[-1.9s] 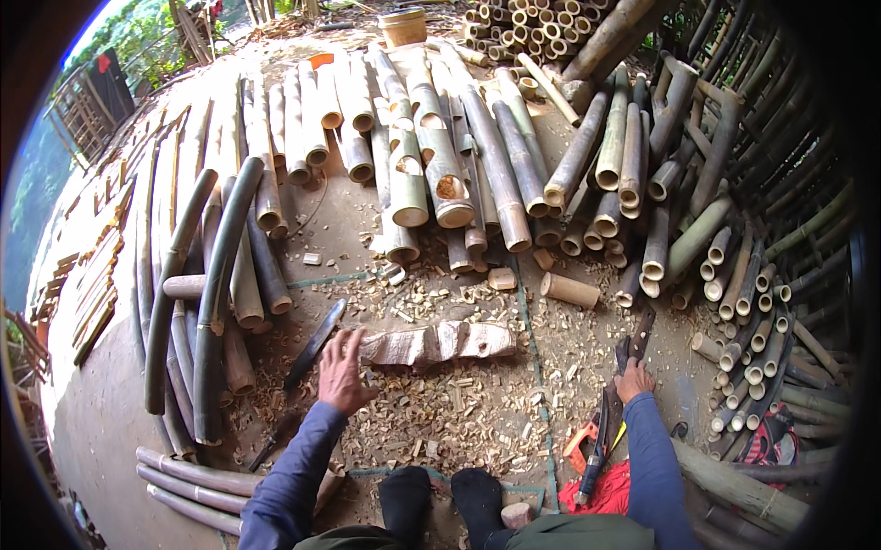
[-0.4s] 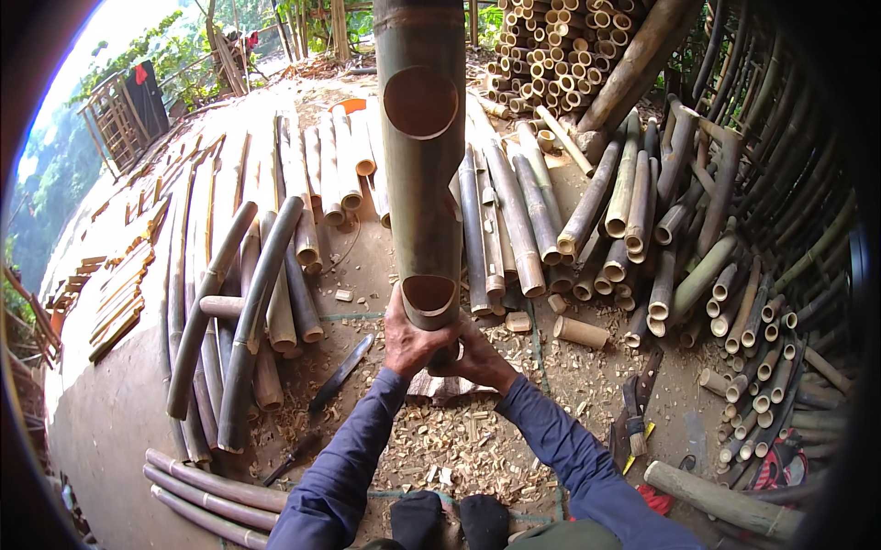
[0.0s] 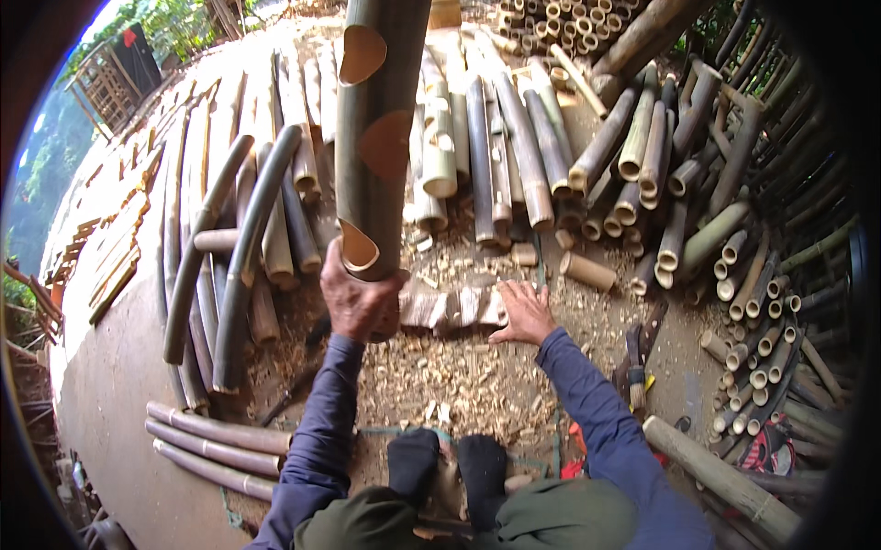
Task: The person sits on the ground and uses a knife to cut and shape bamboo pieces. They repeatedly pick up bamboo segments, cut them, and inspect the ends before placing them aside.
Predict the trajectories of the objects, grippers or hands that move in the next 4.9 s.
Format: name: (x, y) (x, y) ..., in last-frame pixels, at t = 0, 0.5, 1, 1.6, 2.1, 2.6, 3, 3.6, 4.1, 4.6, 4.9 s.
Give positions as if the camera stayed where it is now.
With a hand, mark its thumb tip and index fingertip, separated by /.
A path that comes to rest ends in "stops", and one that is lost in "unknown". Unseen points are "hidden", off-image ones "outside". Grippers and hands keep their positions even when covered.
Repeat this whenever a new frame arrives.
thick bamboo tube with round side holes: (374, 144) (474, 306) (480, 324) (480, 326) (491, 325) (495, 324) (490, 321) (486, 323) (489, 326) (491, 329) (505, 331)
notched wooden support block: (449, 308) (500, 304) (523, 329) stops
dark-bladed knife: (610, 403) (610, 403) (612, 413) (613, 422) (538, 306) (563, 286) (540, 289) (530, 307) (546, 301) (574, 292) (606, 295)
left hand: (404, 270)/(363, 241) (388, 384)/(376, 344) (360, 352)/(347, 314) (368, 377)/(355, 330) (405, 399)/(390, 365) (410, 401)/(396, 377) (418, 410)/(398, 377) (414, 407)/(394, 374) (423, 406)/(401, 371) (417, 411)/(399, 373) (419, 411)/(392, 371)
right hand: (489, 334)/(499, 275) (509, 361)/(540, 341) (580, 375)/(599, 360) (585, 452)/(605, 448) (549, 323)/(561, 327) (569, 311)/(579, 314) (560, 313)/(576, 309) (558, 319)/(571, 313) (562, 314)/(570, 317) (570, 310)/(577, 312) (556, 315)/(565, 316)

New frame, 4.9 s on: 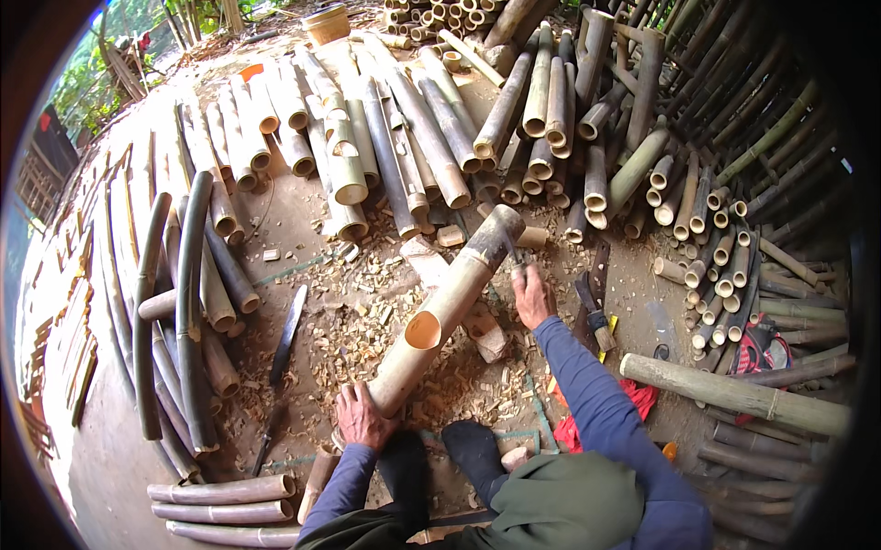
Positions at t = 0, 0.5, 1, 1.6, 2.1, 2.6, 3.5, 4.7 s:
thick bamboo tube with round side holes: (438, 316) (422, 314) (416, 312) (410, 313) (403, 309) (392, 308) (420, 321) (424, 322)
dark-bladed knife: (511, 247) (479, 264) (490, 248) (433, 286) (441, 265) (483, 220) (438, 289) (481, 252)
left hand: (385, 420)/(346, 390) (381, 423)/(354, 390) (366, 423)/(345, 380) (385, 409)/(351, 386) (371, 408)/(349, 384) (367, 403)/(332, 370) (380, 411)/(356, 384) (390, 421)/(348, 383)
right hand: (483, 285)/(492, 284) (482, 282)/(491, 278) (482, 278)/(494, 282) (471, 299)/(485, 289) (466, 281)/(478, 277) (492, 263)/(499, 268) (478, 299)/(490, 292) (489, 297)/(503, 291)

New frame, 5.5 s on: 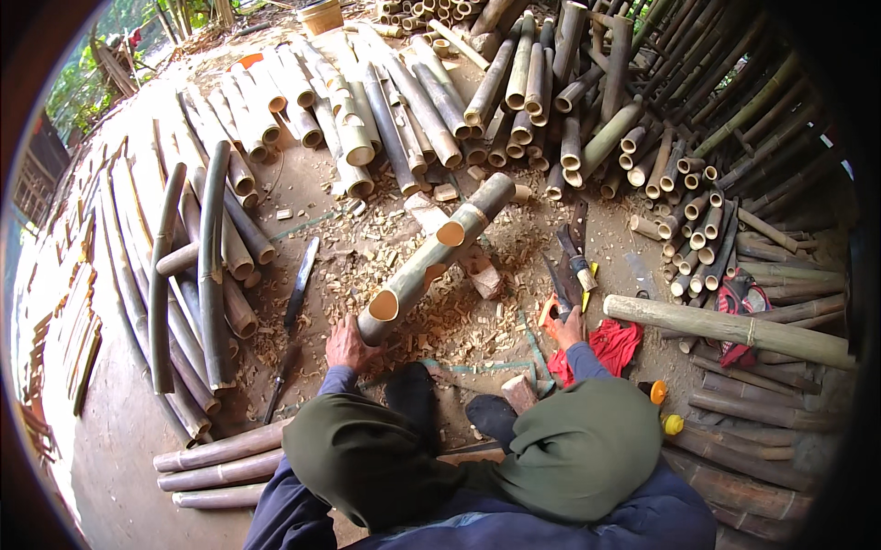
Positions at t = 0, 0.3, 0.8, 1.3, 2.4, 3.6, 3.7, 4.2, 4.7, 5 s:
thick bamboo tube with round side holes: (427, 264) (428, 261) (405, 267) (411, 274) stops
H-shaped bamboo frame: (180, 258) (180, 258) (180, 258) (176, 266) (184, 260) (421, 181) (400, 189) (378, 217) (417, 224) (405, 230)
left hand: (382, 349)/(356, 323) (380, 350)/(353, 327) (358, 355)/(320, 309) (223, 379)/(188, 382) (241, 356)/(221, 352) (237, 21)/(215, 15) (204, 111)/(179, 79) (194, 273)/(161, 200) (276, 298)/(116, 165) (264, 229)/(143, 121)
right hand: (555, 321)/(574, 306) (496, 292)/(521, 271) (473, 297)/(486, 271) (473, 290)/(484, 269) (576, 313)/(575, 297) (501, 183)/(484, 140) (484, 186)/(462, 146) (451, 205)/(427, 170) (472, 222)/(449, 175) (519, 232)/(529, 196)

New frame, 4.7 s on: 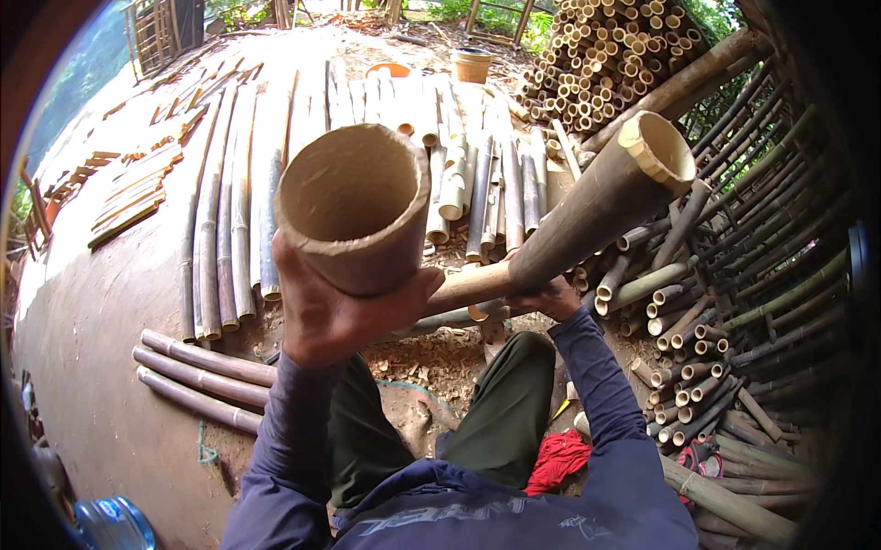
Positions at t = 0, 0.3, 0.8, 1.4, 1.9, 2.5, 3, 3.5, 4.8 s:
H-shaped bamboo frame: (471, 286) (467, 284) (471, 286) (483, 286) (464, 288) (470, 291) (479, 281) (465, 260) (439, 219)
wooden club mallet: hidden hidden hidden (587, 328) (513, 338) (514, 338) (516, 342) (587, 326) (672, 31)
left hand: (436, 284)/(378, 179) (429, 255)/(383, 153) (450, 263)/(390, 155) (455, 260)/(405, 163) (429, 268)/(390, 169) (431, 274)/(384, 170) (487, 236)/(459, 167) (450, 154)/(438, 130) (372, 110)/(379, 105)
right hand: (507, 303)/(508, 263) (537, 327)/(558, 305) (481, 473)/(501, 466) (573, 334)/(586, 319) (507, 334)/(525, 322) (494, 342)/(511, 334) (510, 342)/(513, 336) (584, 345)/(592, 320) (642, 14)/outside

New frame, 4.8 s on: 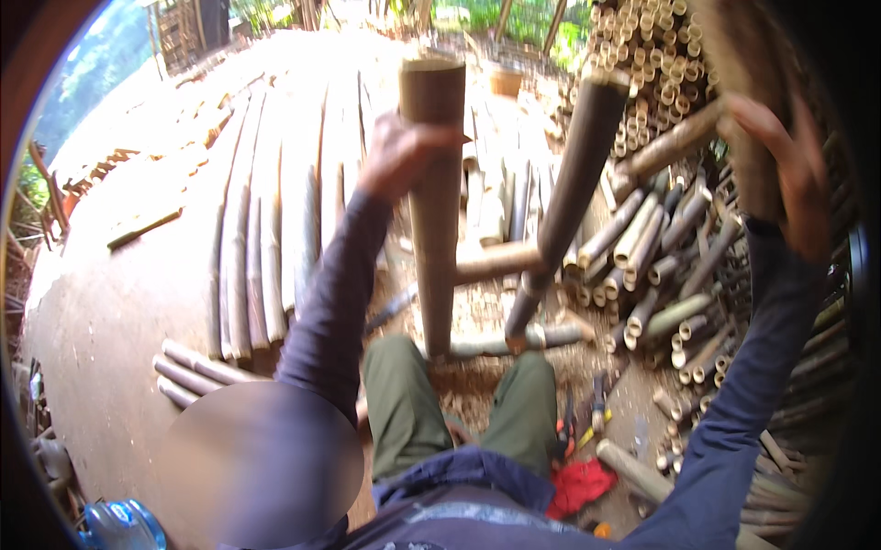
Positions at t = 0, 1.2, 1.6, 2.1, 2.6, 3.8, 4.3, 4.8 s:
H-shaped bamboo frame: (497, 261) (510, 279) (509, 280) (478, 265) (456, 255) (545, 323) (564, 396) (552, 414)
wooden club mallet: (750, 103) hidden (587, 408) (522, 418) (522, 418) (562, 403) (555, 330) (548, 338)
left hand: (449, 154)/(456, 148) (446, 159)/(440, 150) (417, 144)/(417, 135) unknown

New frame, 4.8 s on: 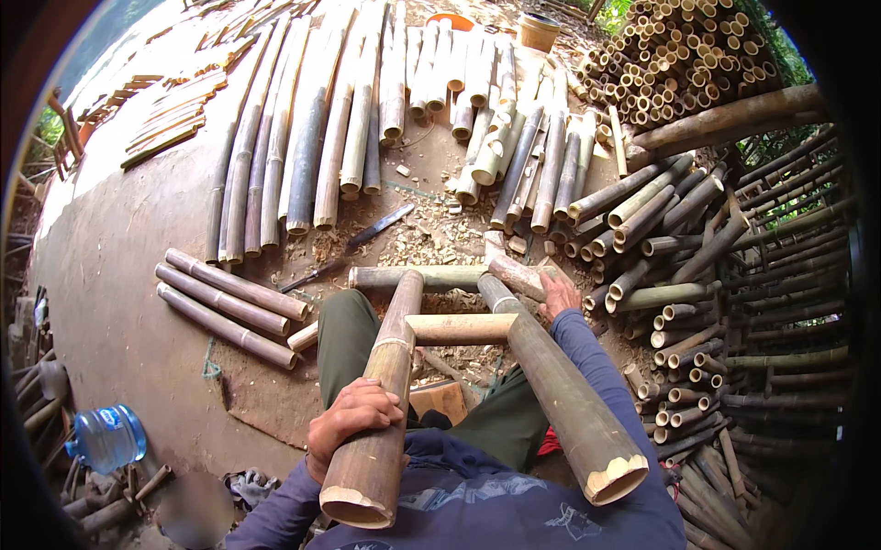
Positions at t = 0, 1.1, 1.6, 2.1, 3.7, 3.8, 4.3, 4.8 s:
H-shaped bamboo frame: (461, 329) (491, 286) (486, 291) (480, 292) (501, 321) (495, 317) (507, 296) (496, 258)
wooden club mallet: (523, 279) (475, 310) (531, 317) (530, 311) (739, 291) (740, 308) (773, 208) (463, 44)
left hand: (415, 455)/(384, 420) (412, 293)/(383, 205) (420, 307)/(394, 220) (419, 312)/(399, 228) (515, 469)/(496, 427) (515, 472)/(491, 428) (529, 264)/(506, 209) (489, 117)/(474, 90)
right hand: (545, 303)/(546, 272) (467, 323)/(487, 317) (522, 329)/(533, 330) (518, 313)/(528, 314) (720, 432)/(684, 370) (712, 445)/(679, 392) (763, 323)/(783, 254) (525, 89)/outside

